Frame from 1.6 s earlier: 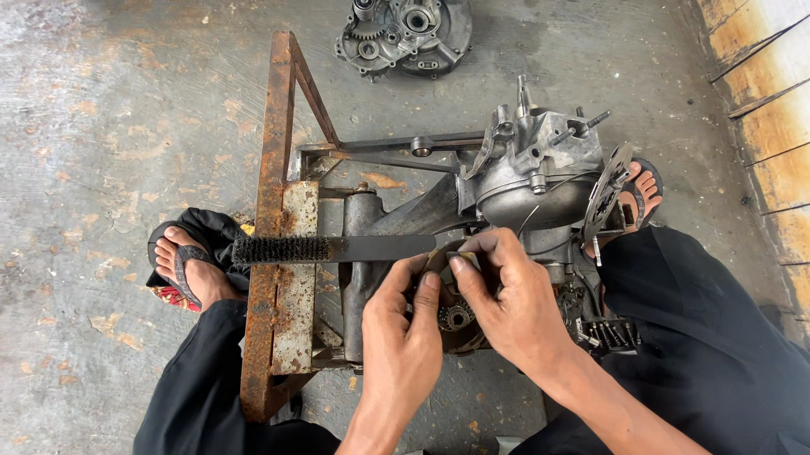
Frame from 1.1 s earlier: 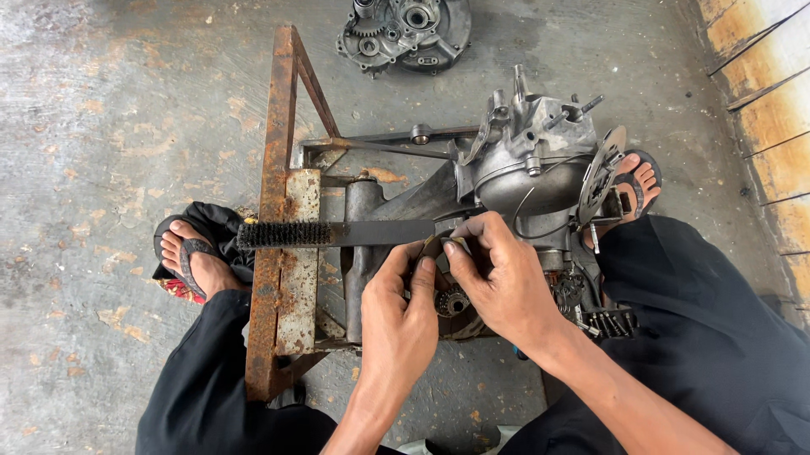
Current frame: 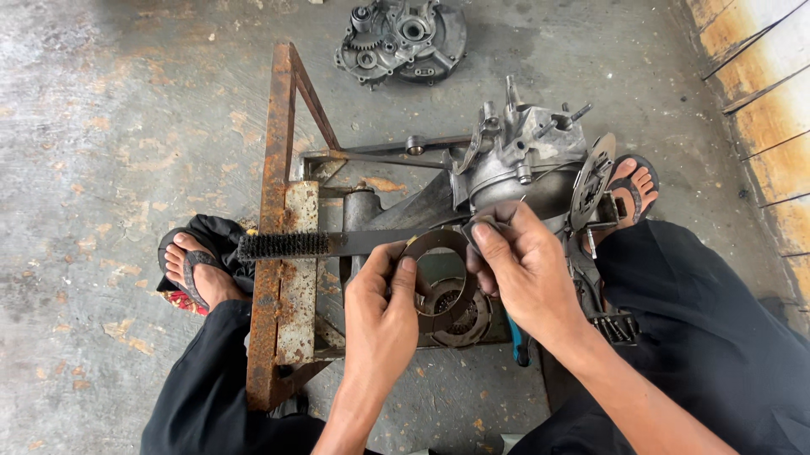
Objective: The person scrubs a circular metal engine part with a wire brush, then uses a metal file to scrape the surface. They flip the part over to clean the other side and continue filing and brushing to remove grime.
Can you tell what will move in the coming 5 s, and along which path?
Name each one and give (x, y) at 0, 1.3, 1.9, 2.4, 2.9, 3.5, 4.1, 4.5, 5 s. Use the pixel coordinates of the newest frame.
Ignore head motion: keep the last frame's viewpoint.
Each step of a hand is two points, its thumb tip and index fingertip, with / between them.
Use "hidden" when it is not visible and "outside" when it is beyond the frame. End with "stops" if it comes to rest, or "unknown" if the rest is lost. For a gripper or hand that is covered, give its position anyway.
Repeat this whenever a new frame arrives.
small folded gray sandpaper: (482, 227) (457, 244) (457, 244) (460, 241) (460, 241) (458, 244) (461, 244) (458, 248) (457, 251)
left hand: (408, 260)/(424, 256) (429, 266)/(439, 252) (435, 271)/(437, 249) (435, 268)/(442, 246) (436, 270)/(444, 248) (432, 272)/(443, 249) (432, 274)/(444, 252) stops
right hand: (478, 228)/(476, 236) (454, 257)/(451, 252) (453, 256)/(454, 258) (457, 252)/(454, 252) (455, 254)/(462, 257) (454, 258)/(457, 250) (456, 258)/(459, 250) (452, 263)/(455, 255) (452, 264)/(459, 255)

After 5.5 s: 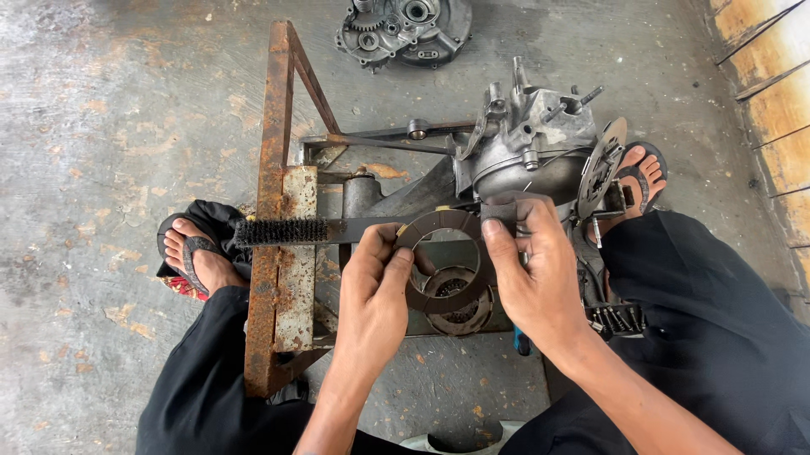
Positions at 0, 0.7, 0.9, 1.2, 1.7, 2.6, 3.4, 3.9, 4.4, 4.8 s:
small folded gray sandpaper: (499, 215) (488, 220) (487, 217) (467, 232) (461, 236) (462, 235) (474, 230) stops
left hand: (402, 250)/(424, 232) (413, 239)/(429, 250) (431, 248)/(443, 238) (423, 249)/(436, 233) (437, 256)/(443, 232) (440, 261)/(448, 240) (400, 241)/(412, 223) (412, 240)/(420, 237) (403, 240)/(424, 249) (423, 245)/(438, 233)
right hand: (496, 217)/(493, 217) (485, 229)/(483, 232) (487, 226)/(481, 229) (465, 240)/(462, 237) (457, 246)/(460, 249) (459, 243)/(462, 246) (470, 247)/(466, 241) (470, 241)/(466, 250) (471, 244)/(465, 254) (468, 239)/(473, 239)

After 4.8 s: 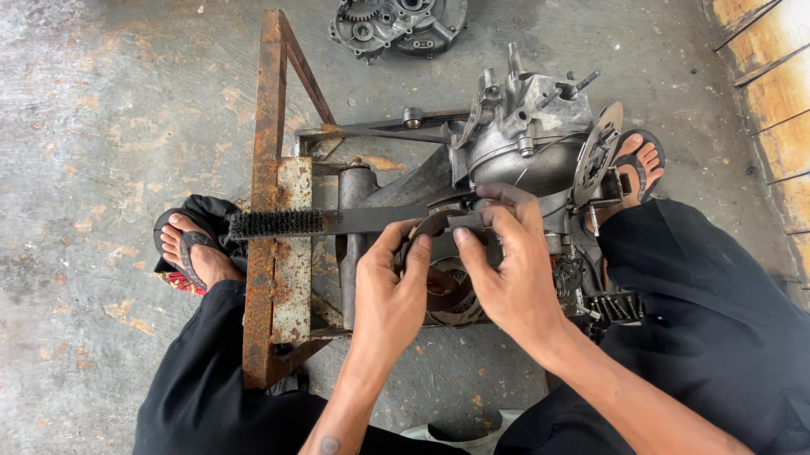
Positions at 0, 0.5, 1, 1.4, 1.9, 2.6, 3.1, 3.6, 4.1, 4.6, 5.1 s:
dark ring-shaped clutch plate: (440, 257) (435, 253) (436, 253) (433, 248) (435, 250) (430, 240) (443, 252) (444, 255) (443, 259) (445, 262) (448, 264)
small folded gray sandpaper: (467, 222) (457, 228) (458, 226) (456, 230) (458, 229) (476, 208) (476, 209) (470, 211) (457, 229) stops
left hand: (419, 233)/(433, 222) (431, 242)/(439, 225) (435, 245)/(445, 230) (428, 241)/(441, 226) (431, 241)/(444, 228) (383, 228)/(398, 215) (406, 222)/(434, 214) (403, 223)/(466, 215) (409, 223)/(454, 195) (419, 226)/(453, 198) (423, 226)/(454, 198)
right hand: (464, 227)/(468, 227) (448, 228)/(450, 234) (456, 227)/(452, 228) (452, 232)/(446, 228) (453, 233)/(449, 229) (474, 217)/(460, 222) (471, 213)/(459, 219) (467, 219)/(463, 213) (451, 238)/(445, 225) stops

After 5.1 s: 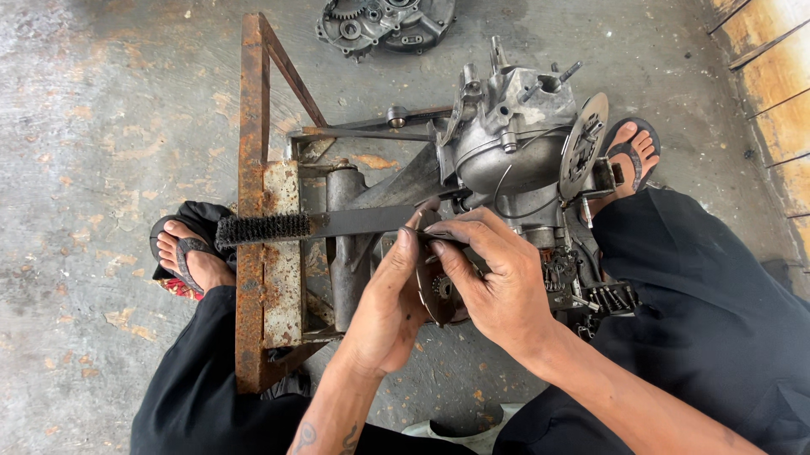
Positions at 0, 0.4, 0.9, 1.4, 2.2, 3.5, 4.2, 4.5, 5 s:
left hand: (406, 230)/(440, 200) (397, 235)/(420, 197) (397, 252)/(426, 197) (417, 251)/(435, 195) (395, 248)/(416, 188) (394, 235)/(452, 229) (402, 251)/(425, 199) stops

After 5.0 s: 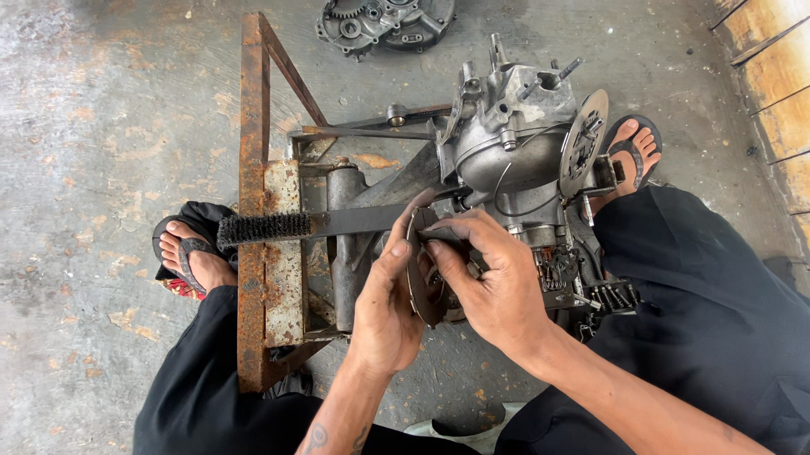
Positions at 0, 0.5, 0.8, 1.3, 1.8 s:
dark ring-shaped clutch plate: (427, 267) (425, 266) (408, 254) (416, 247) (418, 252)
small folded gray sandpaper: (440, 234) (442, 234) (460, 214) (461, 212) (450, 219)
left hand: (403, 250)/(424, 196) (409, 248)/(429, 193) (365, 246)/(396, 176) (370, 231)/(431, 208) (374, 233)/(447, 218)
right hand: (434, 240)/(425, 225) (436, 237)/(424, 228) (458, 224)/(451, 215) (454, 220)/(457, 215) (443, 230)/(442, 223)

